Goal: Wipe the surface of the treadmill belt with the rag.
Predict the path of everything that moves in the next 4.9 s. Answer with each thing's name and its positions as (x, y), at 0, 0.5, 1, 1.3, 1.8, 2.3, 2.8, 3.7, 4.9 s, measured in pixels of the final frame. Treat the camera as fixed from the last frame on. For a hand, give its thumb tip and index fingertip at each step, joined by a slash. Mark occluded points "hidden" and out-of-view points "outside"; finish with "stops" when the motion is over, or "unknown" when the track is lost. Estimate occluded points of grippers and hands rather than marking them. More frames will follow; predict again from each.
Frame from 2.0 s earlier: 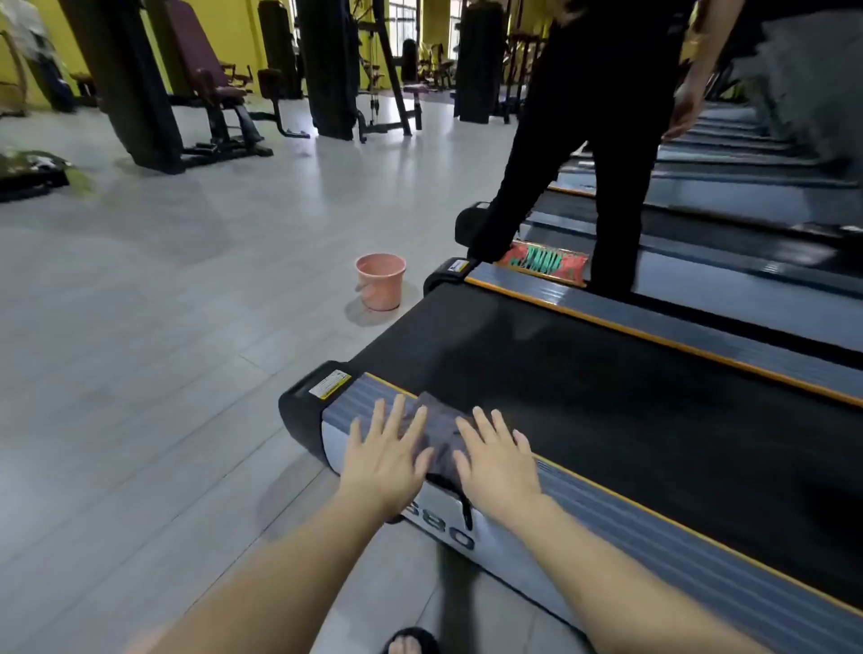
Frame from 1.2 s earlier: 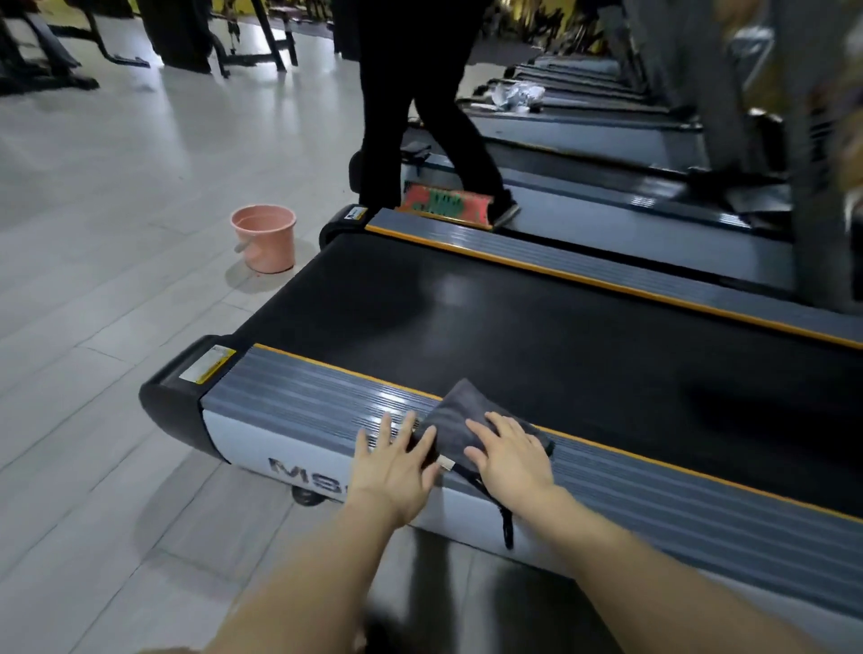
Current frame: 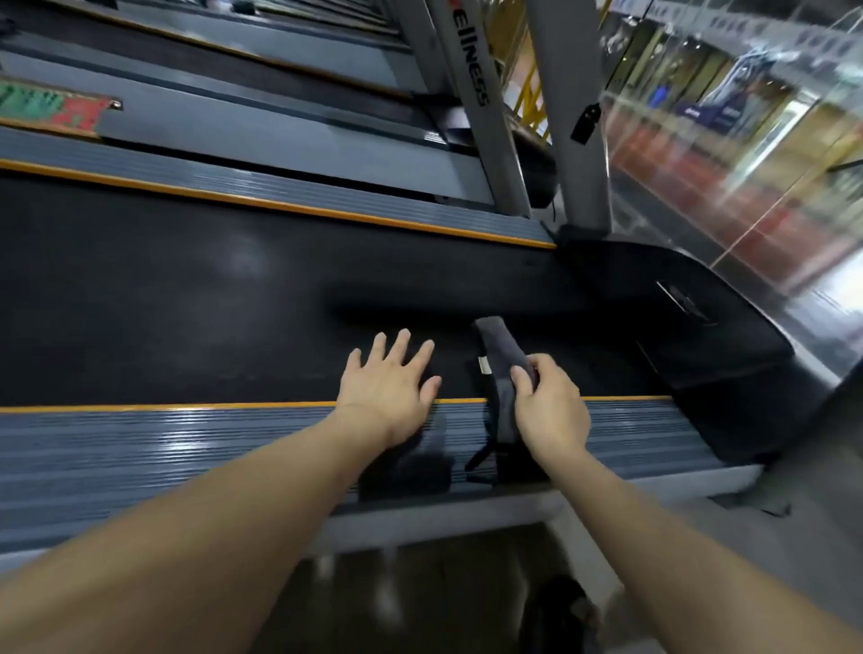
dark gray rag: (507, 373) (469, 309) (531, 300) (557, 286) (528, 287) (539, 266) (520, 261) (547, 257) (553, 263)
left hand: (435, 373)/(430, 336) (418, 322)/(412, 289) (470, 320)/(465, 293) (491, 299)/(488, 278) (490, 283)/(488, 269) (494, 280)/(492, 266) (494, 279)/(491, 263) stops
right hand: (521, 365)/(523, 369) (481, 303)/(485, 305) (542, 297)/(546, 299) (567, 285)/(573, 287) (526, 292)/(525, 280) (539, 266)/(542, 256) (522, 259)/(519, 253) (550, 261)/(549, 257) (555, 264)/(560, 264)

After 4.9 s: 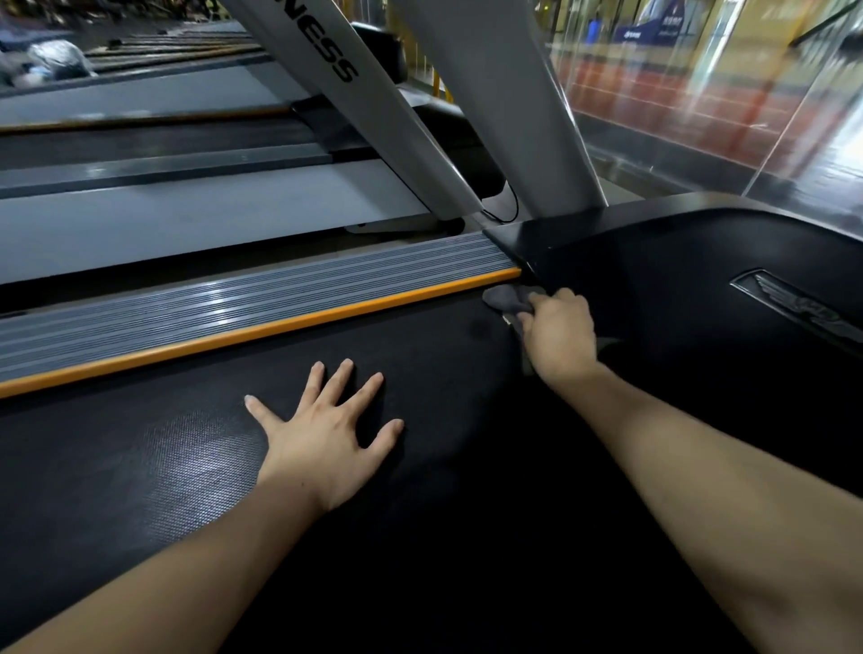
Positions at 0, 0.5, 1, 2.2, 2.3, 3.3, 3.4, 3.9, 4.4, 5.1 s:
dark gray rag: (522, 312) (537, 314) (522, 327) (551, 340) (564, 336) (456, 394) (545, 359) (485, 396) (471, 415) (556, 407)
left hand: (399, 415)/(377, 366) (400, 416)/(377, 365) (398, 417)/(376, 367) (400, 417)/(376, 370) (399, 416)/(376, 370) (395, 432)/(396, 409) (405, 436)/(401, 408) (470, 534)/(420, 420) (467, 546)/(414, 437) (459, 602)/(414, 452)
right hand: (526, 313)/(537, 307) (547, 317)/(558, 305) (528, 332)/(536, 318) (555, 349)/(560, 333) (580, 342)/(588, 329) (470, 408)/(473, 385) (556, 375)/(561, 361) (498, 413)/(505, 393) (480, 430)/(488, 410) (571, 420)/(577, 403)

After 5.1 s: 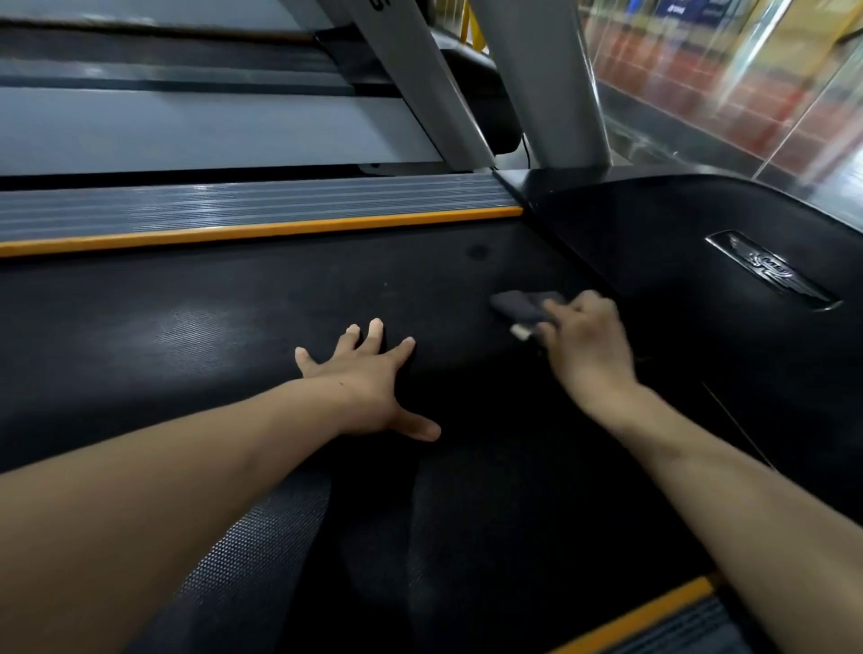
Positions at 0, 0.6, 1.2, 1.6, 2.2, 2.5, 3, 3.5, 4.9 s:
dark gray rag: (535, 314) (576, 315) (577, 327) (488, 370) (480, 381) (615, 356) (641, 367) (632, 382) (665, 431)
left hand: (437, 435)/(412, 334) (439, 434)/(413, 335) (445, 425)/(412, 363) (454, 473)/(413, 388) (453, 492)/(413, 390) (453, 487)/(411, 390) (455, 490)/(411, 406) (463, 542)/(401, 411) (440, 597)/(400, 483)
right hand: (545, 322)/(553, 314) (589, 328)/(593, 323) (588, 343)/(590, 331) (497, 385)/(499, 361) (488, 401)/(487, 375) (625, 369)/(631, 361) (665, 383)/(676, 372) (641, 397)/(651, 382) (675, 437)/(696, 430)

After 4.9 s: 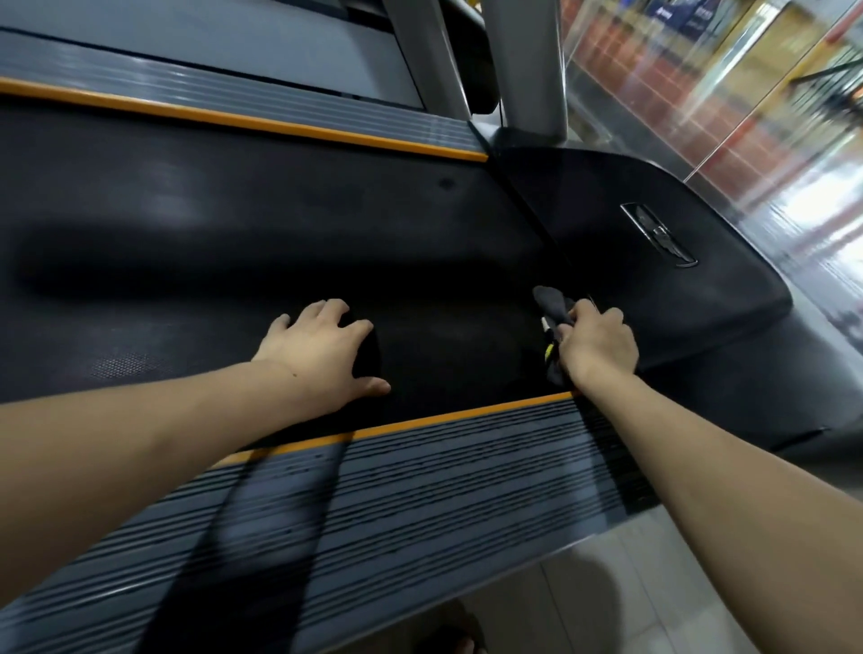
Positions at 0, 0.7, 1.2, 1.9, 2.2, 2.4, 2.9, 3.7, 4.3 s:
dark gray rag: (557, 320) (355, 341) (352, 304) (346, 187) (345, 170) (345, 170) (217, 156) (344, 161) (361, 167)
left hand: (392, 380)/(369, 320) (304, 389)/(289, 330) (247, 331)/(239, 293) (247, 213)/(246, 195) (228, 192)/(226, 174) (196, 190)/(193, 170) (156, 185)/(146, 160) (139, 197)/(136, 154) (140, 197)/(134, 153)
right hand: (562, 322)/(576, 321) (365, 339)/(378, 321) (358, 303)/(371, 294) (353, 183)/(360, 182) (346, 158)/(354, 156) (342, 165)/(352, 151) (229, 160)/(216, 142) (342, 168)/(345, 160) (363, 169)/(366, 160)

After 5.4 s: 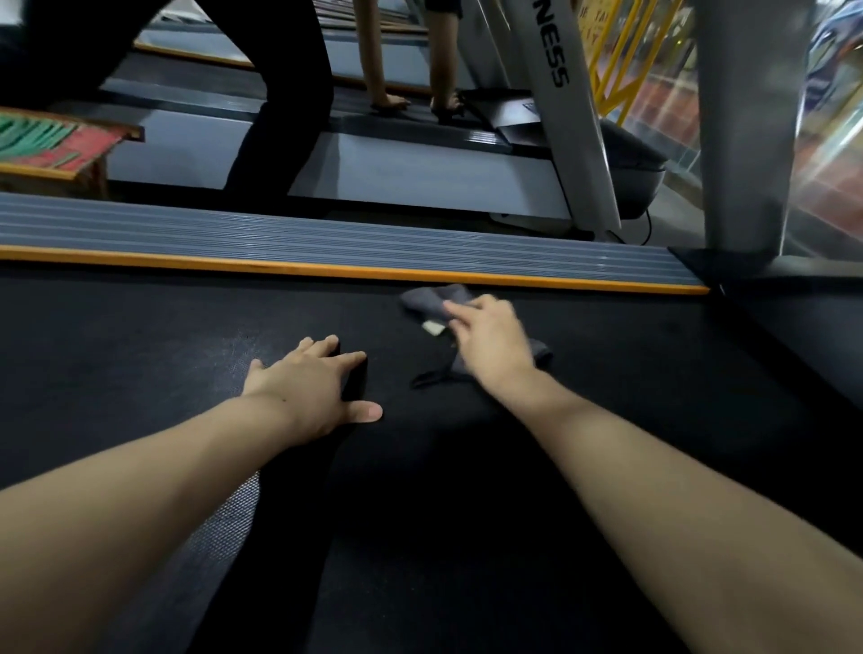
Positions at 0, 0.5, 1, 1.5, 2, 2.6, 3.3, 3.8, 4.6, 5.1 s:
dark gray rag: (446, 314) (380, 334) (464, 340) (579, 353) (587, 352) (555, 363) (618, 377) (513, 382) (638, 408) (650, 414)
left hand: (385, 406)/(364, 346) (384, 404)/(358, 358) (376, 421)/(357, 377) (366, 428)/(362, 399) (374, 426)/(368, 387) (374, 425)/(367, 385) (379, 428)/(371, 388) (376, 436)/(369, 396) (382, 474)/(378, 417) (391, 484)/(385, 424)
right hand: (456, 325)/(449, 309) (385, 350)/(376, 337) (462, 357)/(466, 350) (579, 367)/(585, 362) (587, 363)/(590, 346) (559, 379)/(558, 360) (617, 393)/(622, 378) (525, 406)/(522, 384) (627, 423)/(638, 415) (643, 436)/(649, 415)

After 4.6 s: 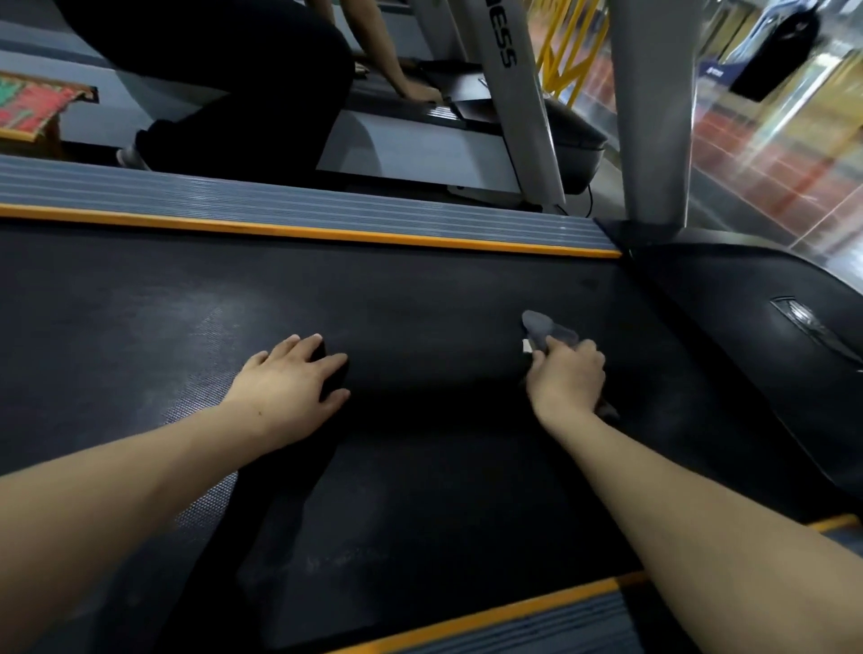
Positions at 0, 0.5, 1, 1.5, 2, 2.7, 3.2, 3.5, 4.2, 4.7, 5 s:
dark gray rag: (550, 340) (559, 344) (436, 358) (388, 366) (419, 373) (383, 395) (458, 401) (520, 413) (563, 433) (454, 479) (514, 464)
left hand: (350, 387)/(346, 348) (357, 393)/(351, 352) (340, 405)/(338, 362) (333, 426)/(342, 383) (341, 437)/(341, 389) (339, 451)/(339, 401) (339, 469)/(336, 417) (327, 483)/(326, 429) (335, 513)/(335, 456) (287, 565)/(292, 504) (265, 579)/(270, 510)
right hand: (541, 351)/(551, 346) (552, 360)/(559, 346) (444, 382)/(445, 361) (385, 389)/(389, 366) (410, 399)/(421, 378) (379, 422)/(381, 392) (449, 427)/(459, 406) (524, 435)/(528, 412) (560, 457)/(564, 430) (461, 505)/(460, 465) (513, 482)/(518, 453)

